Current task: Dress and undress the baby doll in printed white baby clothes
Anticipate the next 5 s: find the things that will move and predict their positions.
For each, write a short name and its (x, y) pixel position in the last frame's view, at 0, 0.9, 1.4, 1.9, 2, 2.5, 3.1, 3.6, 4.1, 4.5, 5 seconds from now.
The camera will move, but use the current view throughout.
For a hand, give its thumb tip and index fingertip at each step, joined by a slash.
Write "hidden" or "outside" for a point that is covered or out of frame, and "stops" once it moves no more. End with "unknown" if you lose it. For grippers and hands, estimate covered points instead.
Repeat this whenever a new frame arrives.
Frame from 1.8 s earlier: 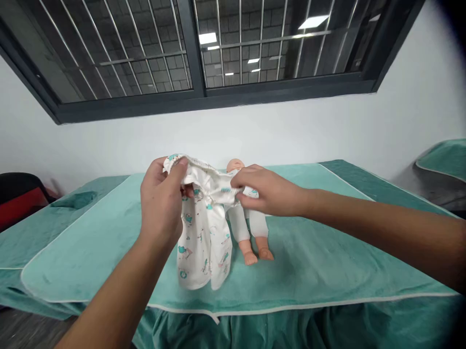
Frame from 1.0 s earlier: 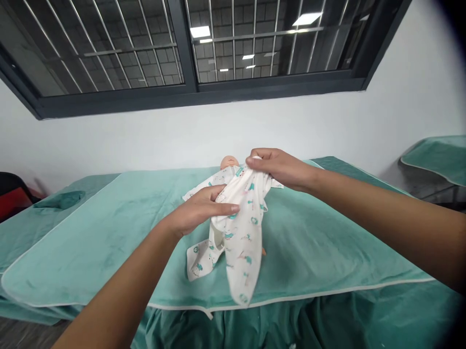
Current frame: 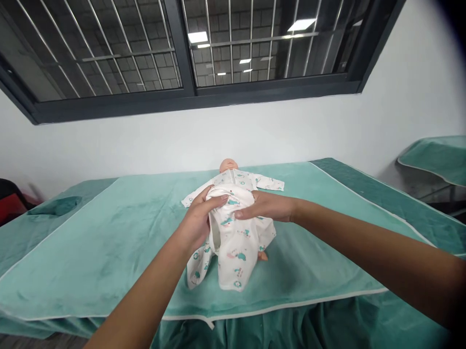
printed white baby pants: (233, 237) (239, 240) (247, 262) (254, 270) (255, 271) (252, 256) (245, 227) (242, 230) (240, 225) (240, 229) (240, 231)
left hand: (230, 196)/(230, 189) (234, 199)/(240, 194) (250, 230)/(251, 235) (263, 245)/(264, 247) (264, 246)/(265, 245) (261, 246)/(267, 235) (243, 207)/(240, 208) (244, 200)/(239, 207) (243, 197)/(241, 202) (242, 211)/(237, 209) (240, 210)/(236, 207)
right hand: (238, 215)/(228, 212) (240, 205)/(229, 205) (261, 238)/(252, 234) (267, 246)/(263, 244) (268, 244)/(263, 243) (268, 225)/(265, 229) (262, 202)/(262, 207) (240, 210)/(242, 209) (252, 211)/(249, 209) (250, 206)/(255, 212) (238, 223)/(241, 225)

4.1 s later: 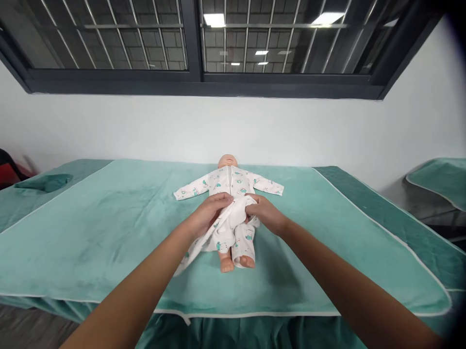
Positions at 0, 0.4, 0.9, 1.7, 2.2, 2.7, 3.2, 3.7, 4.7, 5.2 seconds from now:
printed white baby pants: (229, 231) (227, 234) (227, 237) (227, 238) (222, 246) (221, 247) (231, 246) (232, 236) (235, 246) (235, 271)
left hand: (236, 201)/(233, 206) (232, 216)/(228, 212) (231, 215)/(226, 210) (232, 213)/(230, 213) (235, 210)/(231, 213) (231, 207)/(227, 214) (239, 242)/(244, 226) (231, 213)/(236, 209) (228, 223)/(231, 223) (219, 270)/(219, 267)
right hand: (244, 216)/(241, 214) (242, 211)/(247, 218) (226, 229)/(230, 231) (240, 218)/(241, 215) (226, 233)/(229, 231) (232, 255)/(225, 237) (245, 220)/(244, 218) (237, 220)/(233, 217) (228, 221)/(232, 225) (225, 244)/(226, 242)

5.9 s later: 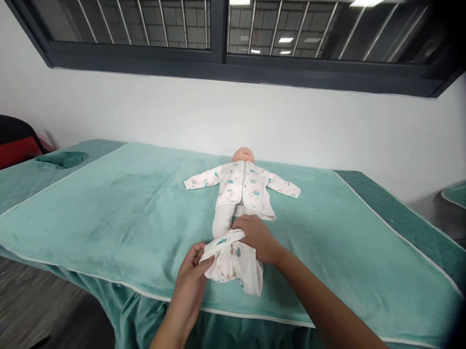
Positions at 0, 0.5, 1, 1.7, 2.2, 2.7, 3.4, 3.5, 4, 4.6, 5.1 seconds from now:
printed white baby pants: (235, 261) (233, 259) (225, 244) (228, 242) (230, 239) (241, 236) stops
printed white baby shirt: (243, 185) (243, 185) (243, 185) (243, 185) (243, 185) (243, 185) (244, 178) (246, 175) (248, 179) (250, 175) (249, 182)
left hand: (215, 253)/(212, 248) (208, 227)/(209, 222) (212, 210)/(208, 207) (211, 216)/(208, 225) (208, 214)/(205, 221) (206, 208)/(209, 210) (225, 193)/(224, 185) (227, 192)/(225, 184) (238, 200)/(237, 185) (225, 188)/(223, 190) (191, 195)/(188, 197)
right hand: (232, 241)/(234, 236) (229, 245)/(238, 238) (225, 236)/(234, 234) (231, 231)/(236, 233) (231, 225)/(234, 228) (274, 220)/(282, 213) (263, 192)/(256, 185) (265, 191)/(258, 182) (250, 200)/(253, 192) (262, 187)/(265, 192) (306, 199)/(306, 204)

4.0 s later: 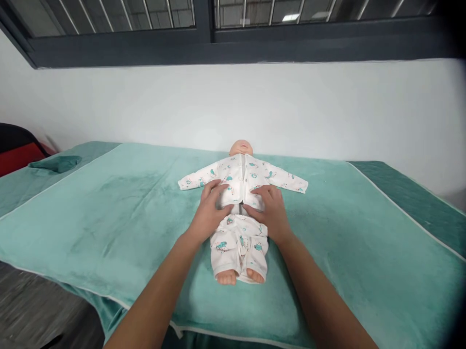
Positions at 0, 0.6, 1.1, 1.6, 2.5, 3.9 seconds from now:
printed white baby pants: (240, 246) (240, 246) (240, 246) (240, 246) (239, 249) (241, 230)
left hand: (232, 205)/(231, 187) (217, 191)/(215, 192) (180, 199)/(177, 202) (186, 200)/(182, 201) (214, 220)/(214, 218) (222, 176)/(217, 178)
right hand: (246, 203)/(250, 194) (260, 188)/(264, 194) (315, 199)/(316, 205) (311, 207)/(313, 211) (271, 234)/(266, 230) (264, 183)/(264, 182)

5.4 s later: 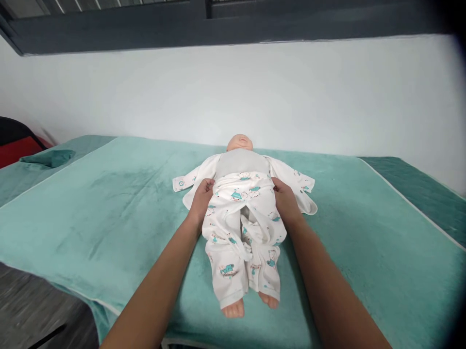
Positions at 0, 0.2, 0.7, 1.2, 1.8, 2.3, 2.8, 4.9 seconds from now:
printed white baby pants: (244, 233) (240, 231) (240, 238) (240, 230) (240, 222) (240, 218) (239, 217) (232, 212)
baby doll: (242, 196) (239, 195) (240, 193) (240, 193) (240, 193) (240, 193) (240, 193) (235, 188)
left hand: (220, 190)/(216, 186) (218, 190)/(216, 183) (222, 188)/(222, 186) (219, 168)/(216, 170) (225, 161)/(226, 164) (222, 155)/(223, 158) (217, 165)/(222, 159) unknown
right hand: (266, 189)/(260, 186) (265, 188)/(261, 183) (262, 189)/(266, 184) (256, 168)/(262, 172) (253, 159)/(252, 166) (253, 155)/(255, 160) (260, 163)/(255, 158) (253, 183)/(248, 179)

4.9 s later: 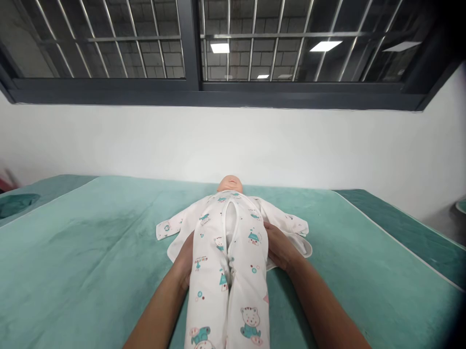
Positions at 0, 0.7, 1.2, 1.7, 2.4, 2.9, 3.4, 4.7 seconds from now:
printed white baby pants: (229, 266) (229, 266) (228, 267) (235, 278) (233, 283) (236, 282) (235, 295) (230, 288)
baby doll: (230, 233) (231, 233) (229, 233) (234, 235) (234, 246) stops
right hand: (250, 228)/(244, 223) (251, 223)/(247, 218) (251, 228)/(246, 221) (255, 225)/(252, 221) (270, 268)/(268, 243) outside outside (262, 269)/(252, 261)

